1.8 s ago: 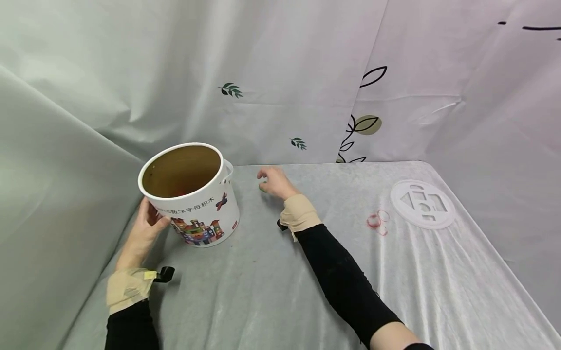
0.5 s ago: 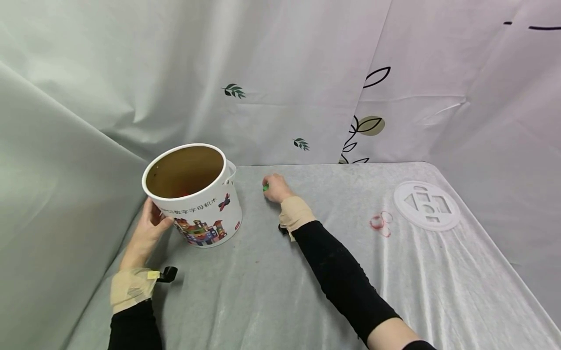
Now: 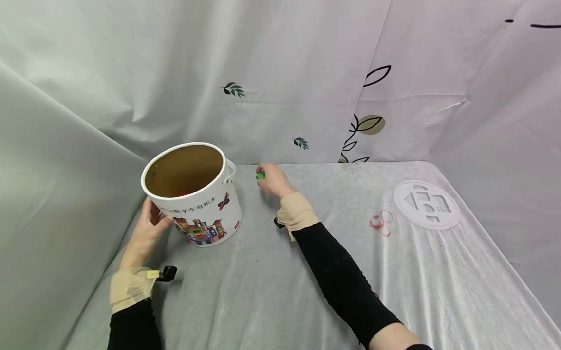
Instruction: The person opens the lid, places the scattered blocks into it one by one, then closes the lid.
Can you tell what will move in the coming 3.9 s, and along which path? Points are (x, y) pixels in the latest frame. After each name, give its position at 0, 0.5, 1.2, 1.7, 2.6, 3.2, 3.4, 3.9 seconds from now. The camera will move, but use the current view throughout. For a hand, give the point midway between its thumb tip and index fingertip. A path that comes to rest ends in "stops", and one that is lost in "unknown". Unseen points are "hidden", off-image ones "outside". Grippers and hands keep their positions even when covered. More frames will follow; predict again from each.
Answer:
small green block: (260, 175) (252, 156) (227, 149) (206, 158) (201, 173) hidden hidden hidden
right hand: (253, 177) (241, 156) (214, 150) (192, 159) (182, 174) (185, 177) (190, 176) (243, 162)

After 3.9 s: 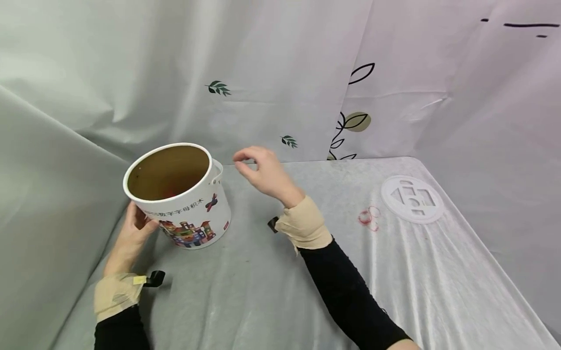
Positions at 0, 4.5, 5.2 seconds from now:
white round lid with shape cutouts: (412, 198) (404, 184) (344, 147)
right hand: (229, 162) (425, 165) (341, 145)

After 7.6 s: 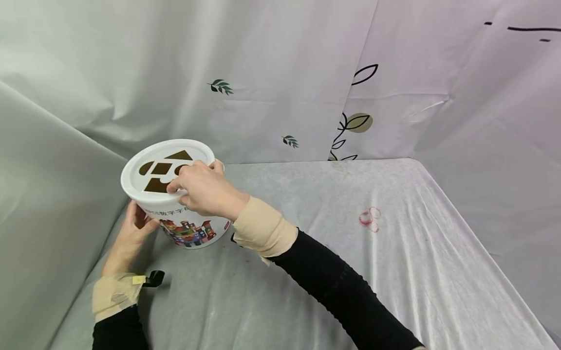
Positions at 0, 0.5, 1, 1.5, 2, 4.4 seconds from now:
left hand: (146, 205) (146, 204) (128, 198) (111, 155) (133, 158) (141, 197)
right hand: (163, 198) (166, 199) (173, 164) (182, 147) (183, 149) (207, 185)

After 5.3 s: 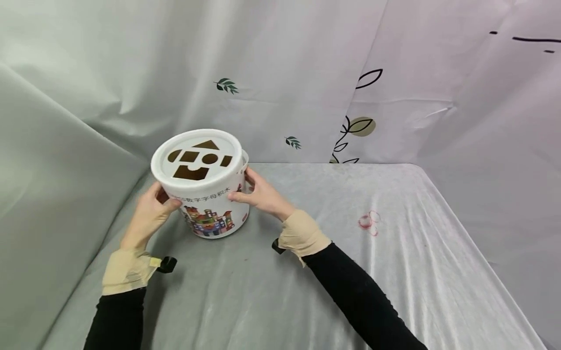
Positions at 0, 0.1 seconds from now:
white round lid with shape cutouts: (196, 157) (209, 155)
left hand: (173, 187) (186, 183)
right hand: (225, 178) (237, 176)

